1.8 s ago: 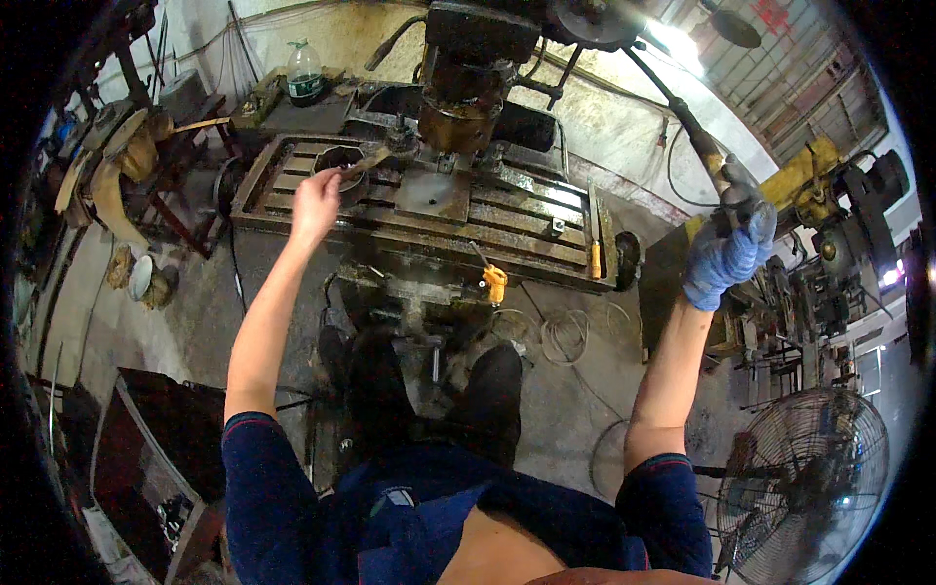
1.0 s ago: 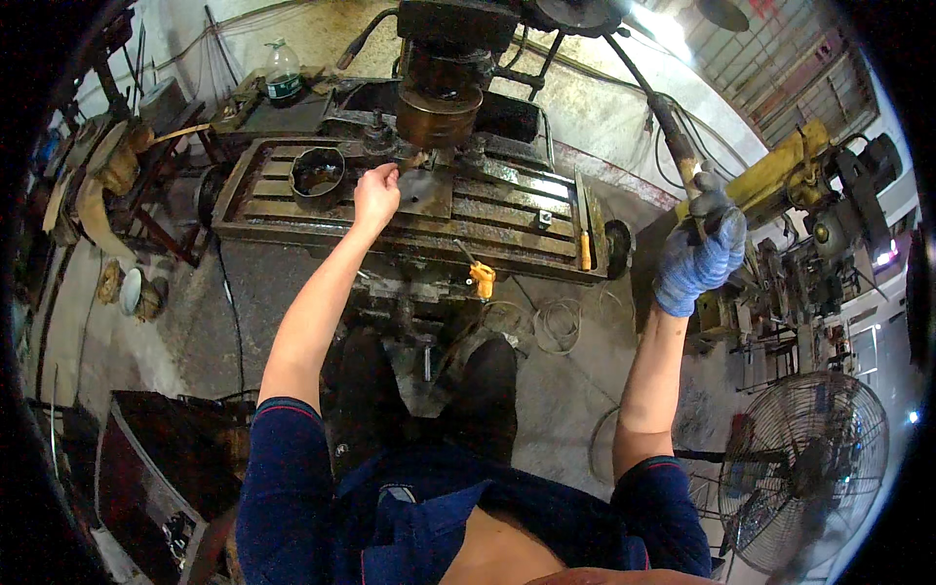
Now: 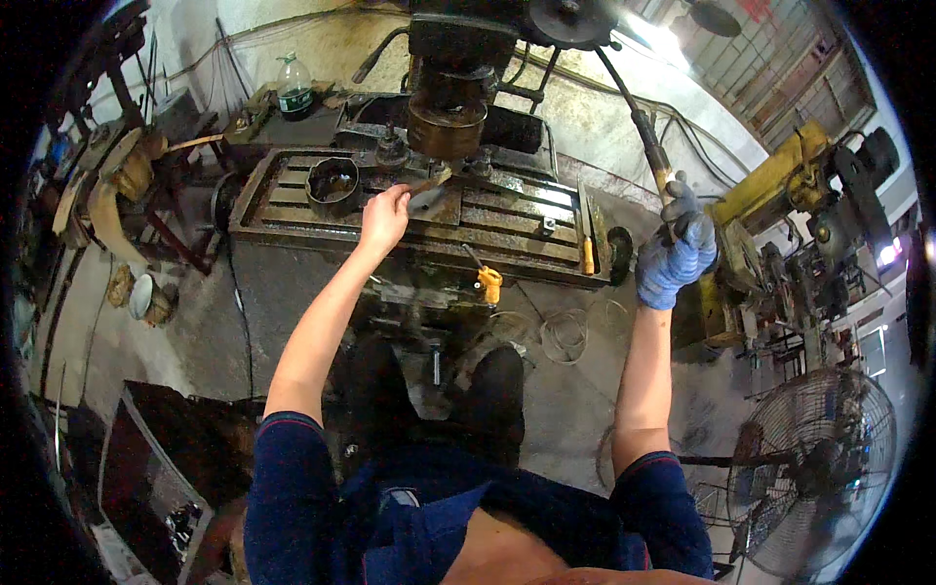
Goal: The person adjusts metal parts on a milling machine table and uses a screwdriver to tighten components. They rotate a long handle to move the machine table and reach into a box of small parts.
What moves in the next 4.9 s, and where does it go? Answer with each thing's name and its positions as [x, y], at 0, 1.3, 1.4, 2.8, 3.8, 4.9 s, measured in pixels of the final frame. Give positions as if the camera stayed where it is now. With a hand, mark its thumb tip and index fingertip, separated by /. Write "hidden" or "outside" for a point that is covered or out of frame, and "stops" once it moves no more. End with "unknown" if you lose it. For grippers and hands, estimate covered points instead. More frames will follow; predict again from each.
wooden-handled oil brush: [426, 183] [410, 171] [389, 169] [323, 179] stops
long machine feed lever: [652, 149] hidden hidden [735, 34] stops
yellow air blow gun: [488, 281] [488, 281] [488, 281] [467, 224] [436, 351] [415, 374]
small metal block: hidden hidden hidden [315, 300] [367, 321] hidden
left hand: [407, 196]/[406, 190] [389, 185]/[391, 177] [362, 189]/[362, 179] [316, 303]/[318, 294] [365, 299]/[375, 304] [177, 519]/[165, 512]

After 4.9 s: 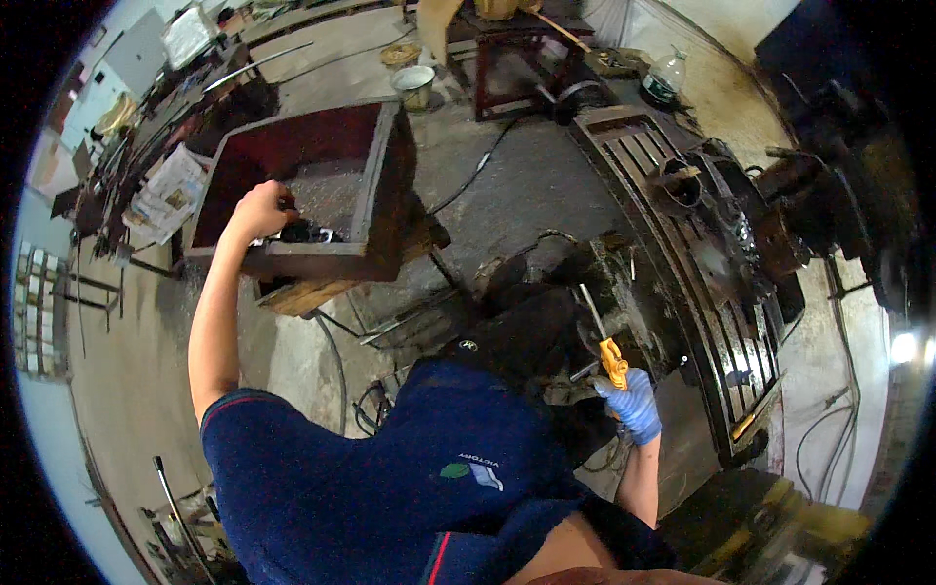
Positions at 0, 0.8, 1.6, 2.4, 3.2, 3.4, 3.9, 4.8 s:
wooden-handled oil brush: [679, 175] [679, 175] [679, 175] [679, 175] [679, 175] [687, 174] [700, 204] [723, 247]
yellow air blow gun: [611, 360] [683, 373] [685, 363] stops
small metal block: [285, 205] [684, 273] [726, 258] [738, 254] [744, 259] [744, 259] [744, 259] hidden
left hand: [293, 215]/[287, 200] [671, 269]/[678, 262] [710, 260]/[717, 254] [728, 259]/[726, 243] [721, 250]/[720, 236] [686, 194]/[690, 173] [678, 191]/[680, 190] [713, 242]/[715, 238]
right hand: [597, 385]/[606, 395] [670, 388]/[669, 396] [678, 384]/[688, 381] unknown

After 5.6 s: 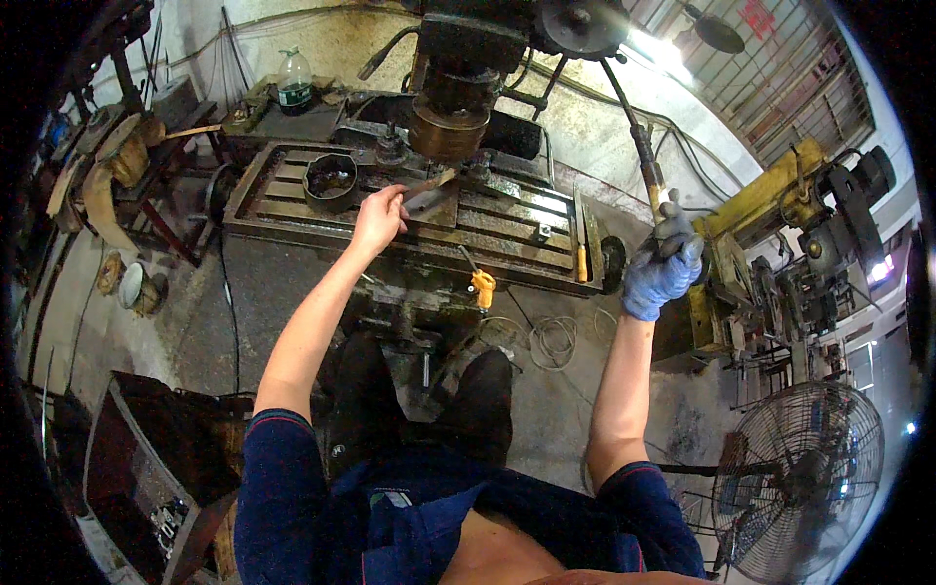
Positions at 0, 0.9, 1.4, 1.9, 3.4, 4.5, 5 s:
wooden-handled oil brush: [427, 184] [429, 175] [414, 168] [347, 152] [326, 176] stops
long machine feed lever: [649, 168] hidden hidden hidden [745, 50] stops
yellow air blow gun: [483, 285] [483, 285] [483, 285] [483, 285] [455, 204] [473, 242] [468, 282]
left hand: [400, 196]/[406, 189] [404, 186]/[407, 180] [397, 181]/[398, 172] [325, 173]/[328, 157] [159, 235]/[161, 207] [166, 513]/[150, 507] [171, 505]/[156, 500]
right hand: [697, 240]/[669, 251] [766, 198]/[729, 184] unknown

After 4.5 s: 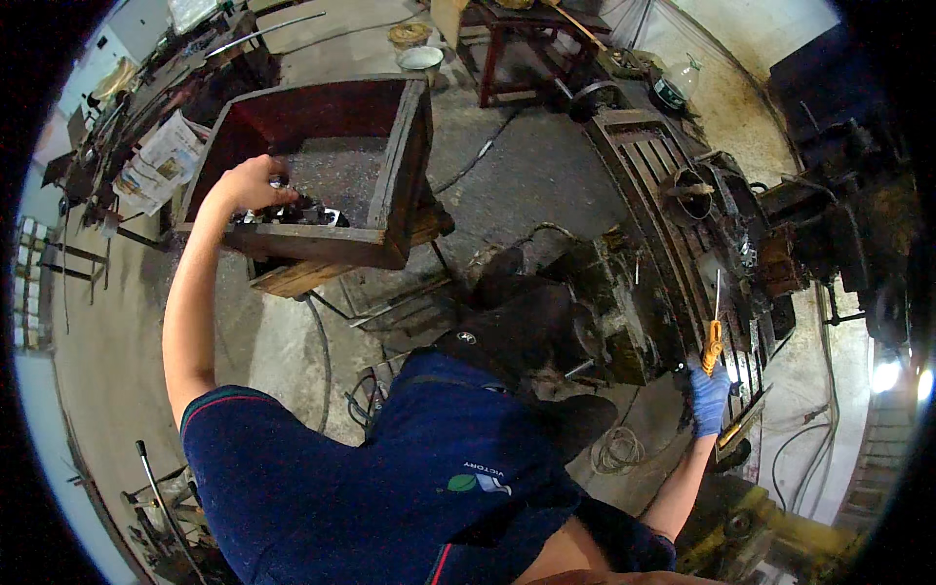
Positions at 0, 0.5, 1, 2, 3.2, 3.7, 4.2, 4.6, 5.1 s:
long machine feed lever: hidden hidden hidden hidden hidden [887, 446] [857, 429] stops
yellow air blow gun: [712, 344] [685, 362] [655, 368] [712, 388] [676, 372] stops
small metal block: hidden hidden [503, 70] [722, 289] [732, 273] [732, 272] [731, 269] [737, 273] [737, 273]
left hand: [290, 199]/[278, 178] [295, 201]/[285, 183] [467, 52]/[478, 55] [705, 284]/[719, 281] [720, 270]/[719, 258] [720, 270]/[719, 256] [720, 265]/[719, 251] [665, 193]/[681, 172] [659, 179]/[664, 178]
right hand: [691, 357]/[695, 363] [662, 373]/[667, 383] [628, 383]/[642, 376] [691, 389]/[692, 384] [770, 463]/[776, 458] unknown

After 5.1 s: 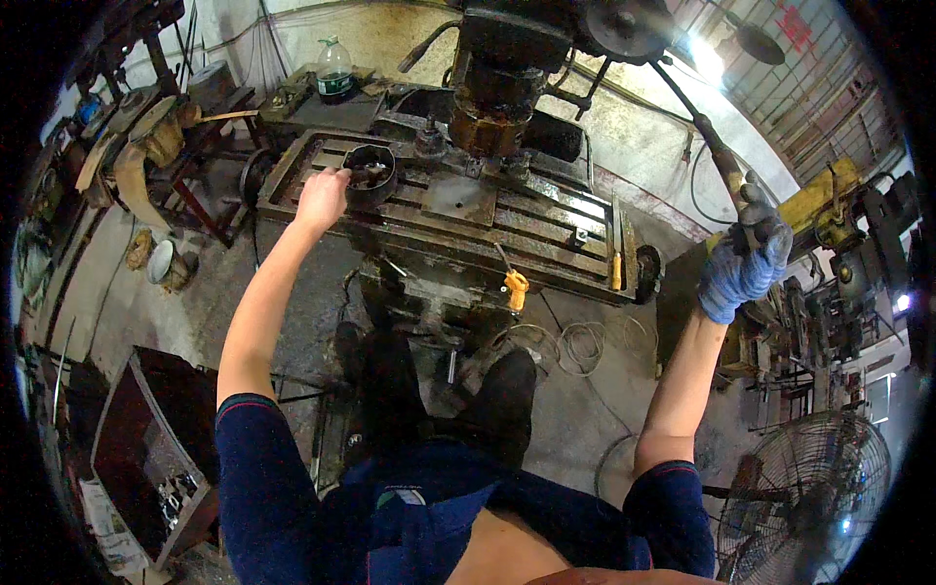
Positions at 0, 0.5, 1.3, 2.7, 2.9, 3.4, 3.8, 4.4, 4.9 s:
wooden-handled oil brush: [361, 171] [346, 179] [453, 162] [454, 183] [451, 190] [455, 182] [469, 175] [429, 159] [368, 160]
long machine feed lever: [722, 156] [721, 154] [720, 160] [692, 178] [693, 173] [708, 149] hidden hidden hidden
left hand: [341, 184]/[344, 177] [311, 193]/[316, 182] [436, 164]/[435, 161] [427, 191]/[430, 189] [420, 190]/[424, 187] [424, 186]/[426, 182] [432, 180]/[435, 176] [400, 174]/[403, 163] [351, 192]/[349, 174]
right hand: [780, 232]/[758, 211] [781, 237]/[757, 213] [778, 236]/[752, 226] [734, 256]/[711, 244] [737, 248]/[724, 215] [756, 229]/[756, 210] [806, 185]/[781, 178] [850, 152]/[837, 137] [526, 301]/[530, 297]

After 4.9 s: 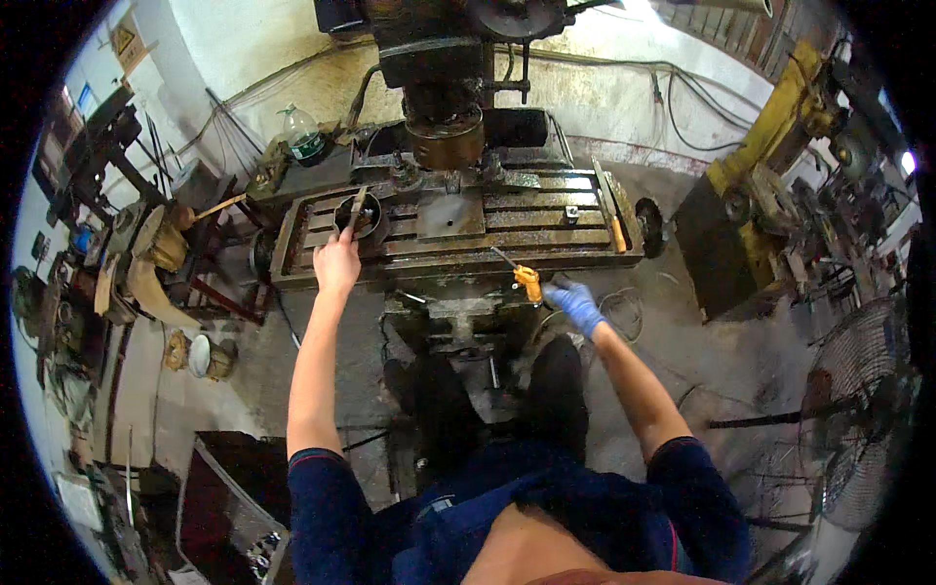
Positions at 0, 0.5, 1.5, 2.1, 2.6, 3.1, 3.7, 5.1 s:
yellow air blow gun: [526, 281] [541, 270] [490, 259] [473, 404] [475, 418] [472, 413] [471, 402] [526, 281]
small metal block: [452, 183] [329, 310] [369, 412] [416, 386] hidden hidden hidden hidden
small metal block: hidden hidden hidden hidden hidden hidden [225, 542] [442, 207]
left hand: [350, 244]/[342, 230] [333, 318]/[325, 315] [367, 406]/[370, 403] [402, 374]/[411, 370] [266, 537]/[245, 515] [263, 557]/[249, 553] [226, 543]/[221, 544] [437, 215]/[437, 201]
right hand: [543, 290]/[547, 285] [528, 288]/[541, 271] [500, 290]/[525, 280] [493, 413]/[506, 398] [509, 426]/[487, 421] [501, 422]/[491, 410] [496, 413]/[494, 400] [521, 283]/[531, 278]

